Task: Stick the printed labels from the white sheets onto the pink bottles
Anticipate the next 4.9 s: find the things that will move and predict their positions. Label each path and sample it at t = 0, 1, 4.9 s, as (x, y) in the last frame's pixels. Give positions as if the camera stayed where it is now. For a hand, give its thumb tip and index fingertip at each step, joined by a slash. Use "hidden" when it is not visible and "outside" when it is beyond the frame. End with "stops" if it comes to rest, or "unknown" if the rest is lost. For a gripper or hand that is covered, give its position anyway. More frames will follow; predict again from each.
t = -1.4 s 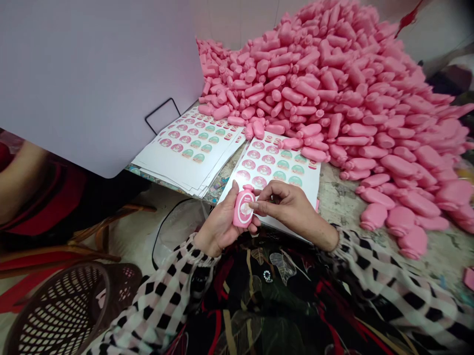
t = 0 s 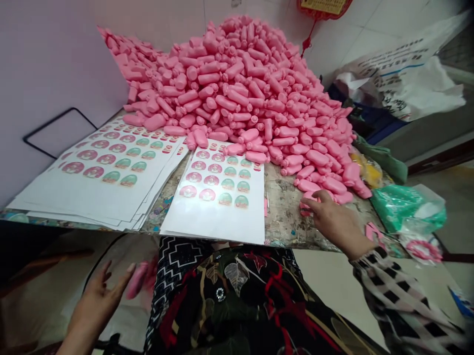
pink plastic bottle: (307, 205) (266, 207) (61, 229)
right hand: (315, 211)/(305, 204) (257, 206)/(259, 200) (263, 174)/(261, 163)

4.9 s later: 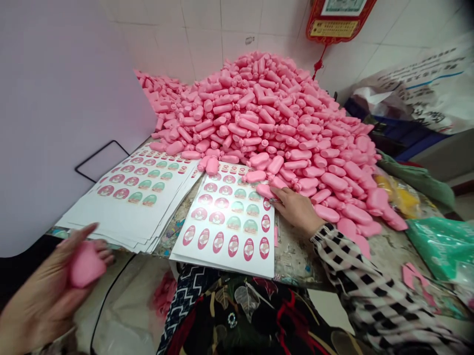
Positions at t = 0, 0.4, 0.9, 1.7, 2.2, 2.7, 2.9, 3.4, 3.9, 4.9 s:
pink plastic bottle: (87, 264) (214, 233) (254, 212) hidden hidden hidden hidden (251, 211) (254, 212) (255, 219)
pink plastic bottle: (265, 190) (250, 197) (229, 190) stops
oval pink label: (267, 204) (267, 204) (267, 204) (267, 204) (267, 204) (267, 203) (268, 202) (275, 197) (258, 211) (257, 221)
left hand: (105, 238)/(115, 226) (216, 214)/(223, 209) (261, 213)/(263, 209) (267, 209)/(266, 198) (267, 211)/(267, 198) (267, 211)/(267, 196) (268, 212)/(266, 195) (257, 185)/(265, 190) (246, 182)/(268, 190) (265, 204)/(265, 195)
right hand: (274, 200)/(272, 187) (256, 209)/(255, 197) (280, 198)/(278, 200) (277, 200)/(276, 202) (276, 200)/(276, 202) (273, 199)/(275, 202) (276, 198)/(277, 203) (283, 194)/(285, 197) (266, 206)/(271, 210) (265, 214)/(268, 217)

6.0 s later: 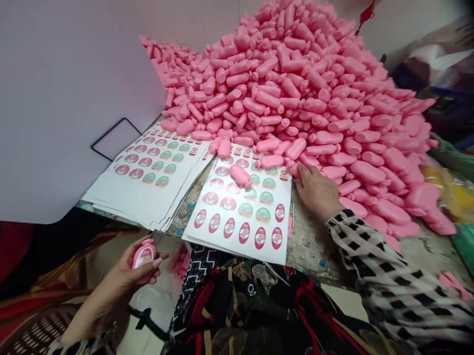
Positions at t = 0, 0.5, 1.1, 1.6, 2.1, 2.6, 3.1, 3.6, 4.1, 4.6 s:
pink plastic bottle: (295, 171) (265, 201) (250, 220) (268, 215) (268, 215) (268, 216) (269, 215) (270, 213) (259, 209) (263, 213)
oval pink label: (279, 212) (279, 212) (279, 212) (279, 212) (279, 212) (279, 212) (279, 212) (284, 211) (271, 211) (265, 213)
left hand: (166, 259)/(154, 237) (215, 237)/(224, 224) (264, 226)/(260, 222) (270, 222)/(274, 205) (270, 223)/(275, 204) (269, 223)/(275, 204) (272, 224)/(280, 202) (273, 224)/(281, 199) (253, 181)/(272, 191) (256, 185)/(276, 195)
right hand: (299, 180)/(301, 165) (272, 203)/(270, 190) (294, 214)/(287, 210) (294, 210)/(292, 212) (295, 210)/(292, 211) (293, 213)/(290, 214) (288, 210)/(292, 216) (296, 212)/(297, 217) (283, 208)/(287, 212) (275, 211)/(280, 215)

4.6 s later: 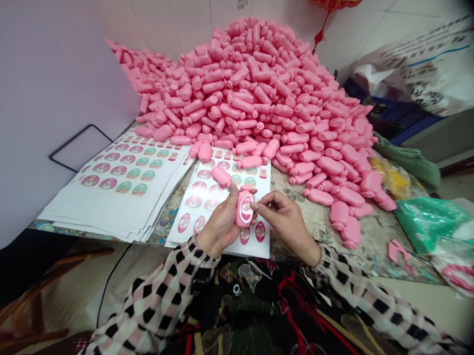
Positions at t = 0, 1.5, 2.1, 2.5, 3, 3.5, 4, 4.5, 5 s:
pink plastic bottle: (221, 177) (222, 177) (229, 246) (248, 235) (249, 235) (250, 235) (251, 230) (248, 230) (236, 226)
oval pink label: (260, 231) (260, 231) (260, 231) (260, 231) (260, 231) (260, 231) (261, 231) (268, 228) (241, 230)
left hand: (236, 183)/(255, 191) (138, 261)/(141, 259) (241, 260)/(240, 250) (255, 240)/(259, 222) (256, 242)/(259, 222) (254, 242)/(258, 222) (254, 243)/(259, 217) (257, 242)/(257, 216) (226, 201)/(250, 206)
right hand: (255, 205)/(260, 209) (229, 186)/(232, 182) (256, 241)/(246, 227) (274, 226)/(271, 227) (273, 227)/(273, 230) (272, 229)/(272, 232) (268, 229)/(272, 234) (279, 231)/(281, 235) (251, 229)/(257, 232)

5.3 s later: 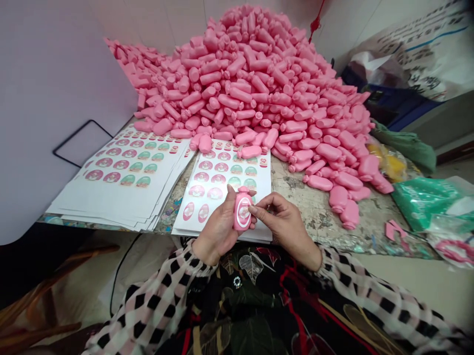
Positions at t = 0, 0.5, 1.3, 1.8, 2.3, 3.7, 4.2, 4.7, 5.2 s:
pink plastic bottle: (242, 211) (244, 215) (174, 244) hidden hidden hidden hidden hidden hidden
pink plastic bottle: (319, 183) (319, 183) (316, 179) (304, 180) (230, 226) (237, 226) (248, 245) (247, 246) (226, 233)
oval pink label: (244, 211) (245, 216) (173, 246) hidden hidden hidden hidden hidden hidden
oval pink label: (248, 219) (248, 219) (248, 219) (248, 219) (248, 219) (248, 219) (248, 219) (248, 216) (253, 203)
left hand: (231, 186)/(255, 193) (255, 209)/(254, 202) (191, 249)/(191, 227) (172, 263)/(179, 250) (229, 214)/(237, 210) (240, 234)/(241, 217) (247, 247)/(259, 224) (248, 246)/(258, 225) (221, 211)/(240, 211)
right hand: (254, 208)/(260, 212) (259, 212)/(259, 212) (316, 185)/(312, 177) (301, 188)/(300, 176) (239, 227)/(236, 216) (257, 219)/(258, 221) (254, 217)/(259, 220) (255, 212)/(260, 217) (259, 204)/(266, 207)

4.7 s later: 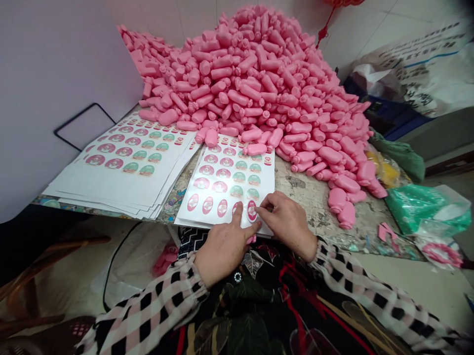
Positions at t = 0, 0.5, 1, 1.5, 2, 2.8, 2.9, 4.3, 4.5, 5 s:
pink plastic bottle: (250, 239) (233, 223) (236, 217) (236, 217) (241, 232) hidden hidden hidden hidden hidden
pink plastic bottle: (337, 200) (337, 200) (337, 200) (337, 200) (337, 200) (320, 192) (315, 191) (226, 221) stops
oval pink label: (252, 210) (260, 196) (238, 216) (238, 220) (240, 234) hidden hidden hidden hidden hidden
left hand: (251, 239)/(262, 219) (230, 201)/(247, 204) (227, 192)/(247, 197) (242, 204)/(248, 201) (255, 226)/(254, 221) (200, 234)/(200, 224) (208, 229)/(211, 221) (231, 223)/(226, 204) stops
right hand: (260, 207)/(264, 212) (268, 196)/(274, 201) (247, 213)/(253, 215) (249, 213)/(253, 216) (248, 217)/(253, 205) (316, 197)/(321, 190) (310, 197)/(315, 189) (248, 209)/(248, 213) (250, 206)/(251, 209) (248, 211)/(248, 214)

